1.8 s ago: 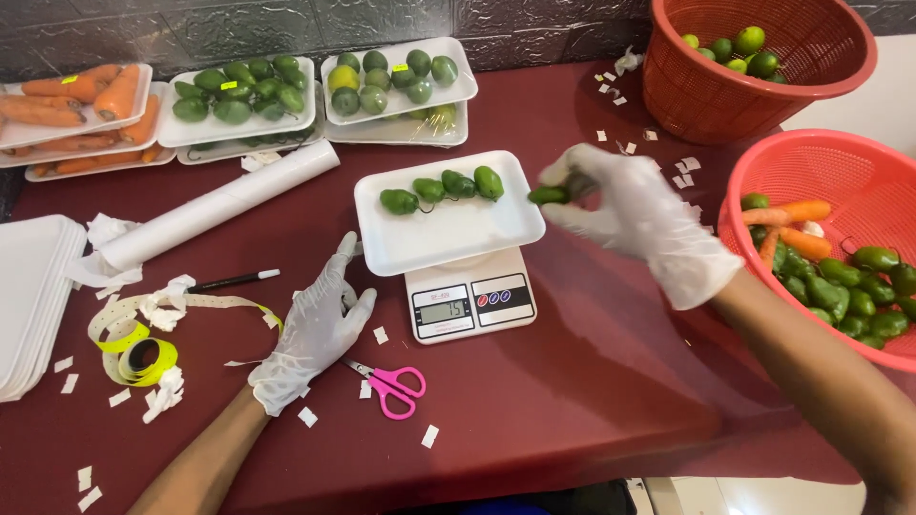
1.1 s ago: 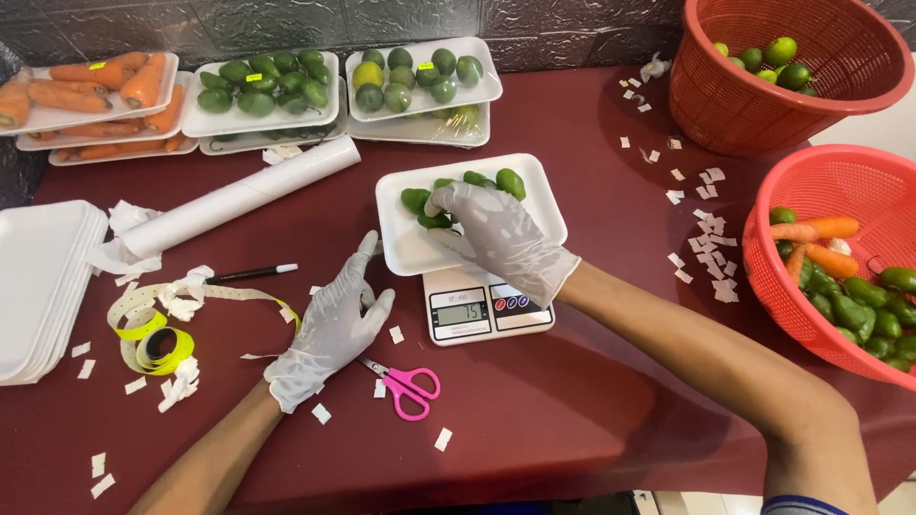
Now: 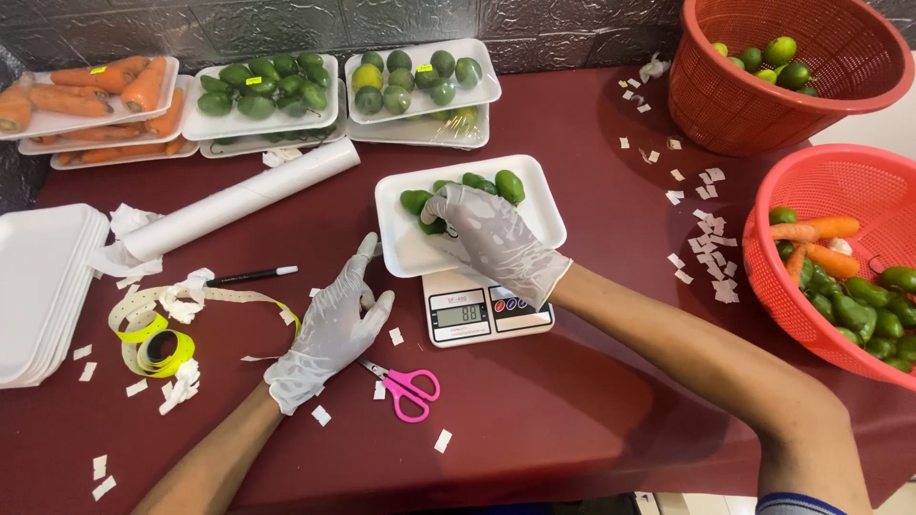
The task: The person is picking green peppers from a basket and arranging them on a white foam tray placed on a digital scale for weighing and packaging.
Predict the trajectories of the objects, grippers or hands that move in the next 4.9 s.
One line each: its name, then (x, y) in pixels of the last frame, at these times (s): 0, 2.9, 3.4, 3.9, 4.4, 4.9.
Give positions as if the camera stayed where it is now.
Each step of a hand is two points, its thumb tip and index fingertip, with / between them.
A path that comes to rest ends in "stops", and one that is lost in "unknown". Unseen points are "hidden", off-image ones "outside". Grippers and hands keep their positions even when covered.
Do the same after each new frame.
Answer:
slender orange carrot: (794, 265) (794, 265) (794, 265) (794, 265) (794, 265) (816, 281)
right hand: (429, 256)/(431, 196) (531, 176)/(509, 153) (607, 173)/(599, 150) (801, 273)/(805, 249) (814, 286)/(796, 261) (826, 295)/(824, 271)

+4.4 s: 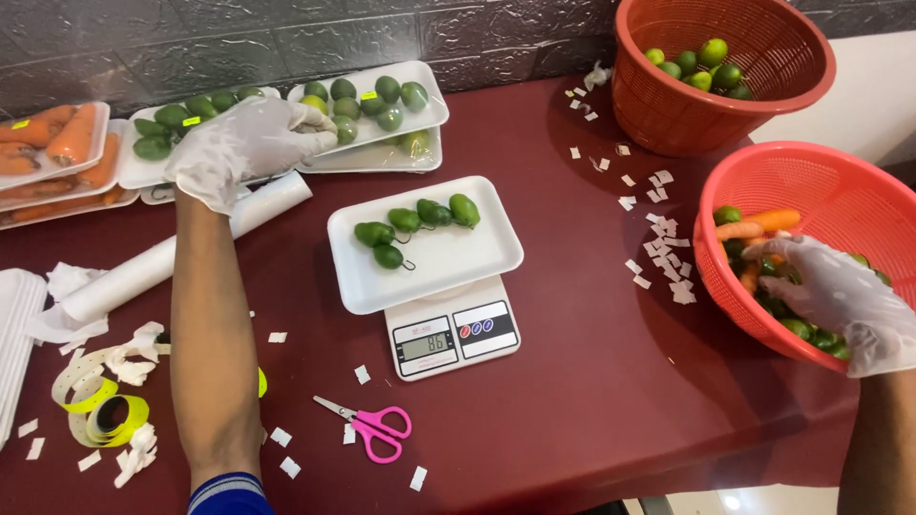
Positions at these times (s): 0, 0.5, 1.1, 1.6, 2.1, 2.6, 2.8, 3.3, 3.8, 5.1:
small light green pepper: hidden hidden hidden hidden (794, 248) (589, 213) (481, 213) (413, 246) stops
slender orange carrot: (750, 276) (767, 275) (782, 202) (760, 221) stops
left hand: (332, 137)/(335, 143) (241, 112)/(253, 120) (228, 101)/(236, 105) (237, 103)/(240, 102) (245, 111)/(245, 107) (241, 103)/(248, 102) (244, 103)/(256, 102) (234, 100)/(250, 102) (225, 101)/(233, 95) (250, 108)/(257, 104)
right hand: (765, 280)/(747, 256) (778, 284)/(775, 261) (795, 266)/(823, 219) (771, 298)/(775, 269) (792, 256)/(782, 231) (590, 215)/(583, 204) (474, 227)/(477, 207) (409, 256)/(406, 241) (638, 203)/(629, 195) (791, 282)/(742, 260)

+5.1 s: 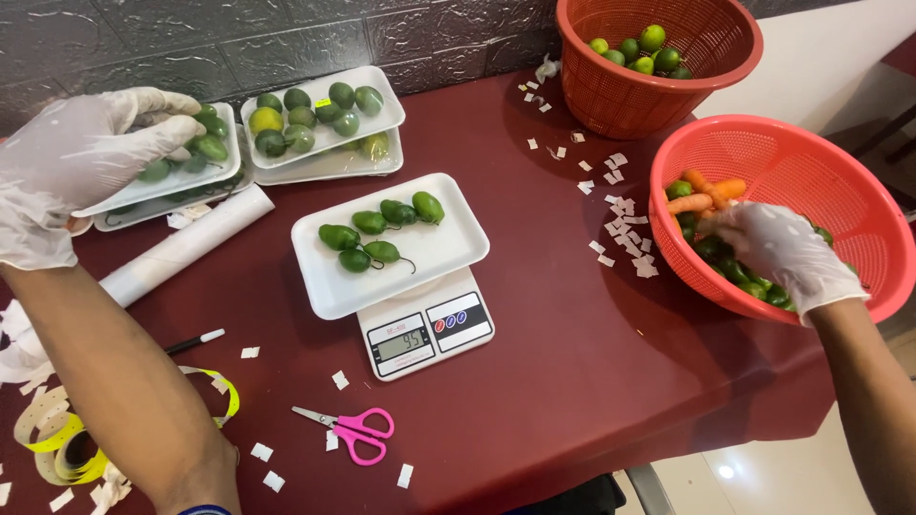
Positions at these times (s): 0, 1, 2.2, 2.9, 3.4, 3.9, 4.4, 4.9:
dark green pepper with curved stem: hidden (713, 178) (437, 229) (405, 242) stops
tapered green pepper: hidden hidden hidden hidden hidden hidden (739, 252) (721, 200)
left hand: (194, 123)/(203, 119) (183, 123)/(194, 119) (177, 123)/(194, 124) (173, 121)/(191, 119) (178, 125)/(189, 121) (199, 128)/(209, 118) stops
right hand: (741, 249)/(696, 233) (725, 176)/(689, 170) (456, 241)/(443, 223) (409, 267)/(412, 244) (606, 155)/(594, 136) (738, 233)/(738, 212) (731, 267)/(737, 250) (745, 208)/(713, 194)

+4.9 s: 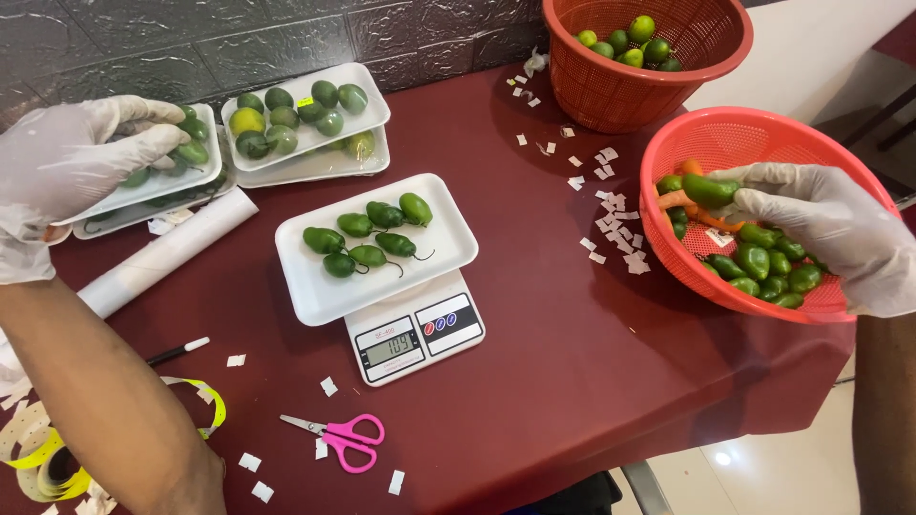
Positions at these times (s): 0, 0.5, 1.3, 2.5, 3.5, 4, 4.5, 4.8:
tapered green pepper: (710, 190) (557, 201) (431, 230) stops
round green pepper: hidden hidden hidden hidden hidden (752, 231) (697, 151) (476, 186)
right hand: (734, 199)/(703, 185) (562, 217)/(552, 195) (443, 250)/(425, 224) (519, 214)/(493, 197) (761, 216)/(753, 196) (760, 237)/(763, 227) (720, 163)/(720, 159) (495, 198)/(494, 189)

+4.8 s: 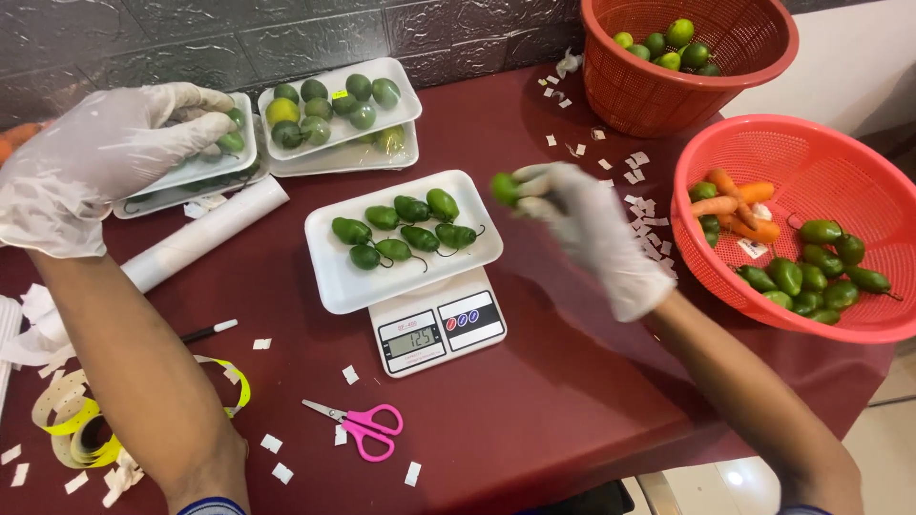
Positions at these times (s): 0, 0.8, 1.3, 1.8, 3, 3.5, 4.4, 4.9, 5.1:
round green pepper: (505, 189) (464, 197) (460, 198) stops
oval green pepper with thin stem: hidden hidden hidden hidden hidden hidden (825, 164) (447, 242) (390, 278)
left hand: (218, 123)/(237, 123) (209, 121)/(232, 123) (210, 122)/(230, 124) (232, 128)/(244, 120) (232, 127)/(244, 118) (230, 123)/(239, 115) (219, 124)/(239, 119) (236, 126)/(247, 116) (241, 124)/(248, 115)
right hand: (525, 202)/(524, 193) (480, 203)/(464, 167) (467, 209)/(470, 198) (469, 214)/(465, 195) (473, 210)/(470, 186) (649, 181)/(639, 158) (808, 178)/(807, 150) (442, 268)/(430, 227) (392, 292)/(376, 267)

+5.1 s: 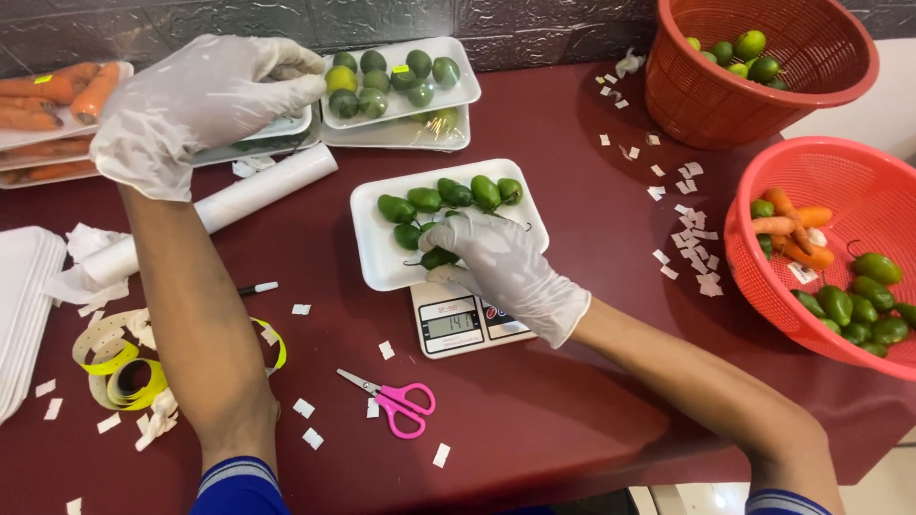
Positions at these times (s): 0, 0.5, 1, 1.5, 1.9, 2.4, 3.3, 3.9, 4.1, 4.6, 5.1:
large green pepper: hidden hidden hidden (832, 296) (841, 236) (625, 202) (388, 252) stops
left hand: (325, 83)/(325, 76) (318, 77)/(316, 76) (296, 83)/(311, 81) (317, 85)/(318, 79) (306, 82)/(316, 84) (306, 88)/(319, 67) (314, 78)/(319, 72) (314, 79)/(315, 78) (313, 82)/(316, 79) (314, 77)/(315, 80) (320, 81)/(321, 81)
right hand: (438, 273)/(428, 245) (450, 248)/(442, 226) (797, 177)/(793, 160) (825, 307)/(807, 293) (838, 265)/(861, 232) (635, 200)/(611, 186) (387, 255)/(391, 241) (393, 265)/(366, 224) (393, 263)/(366, 225) (442, 207)/(432, 165) (600, 209)/(592, 166)

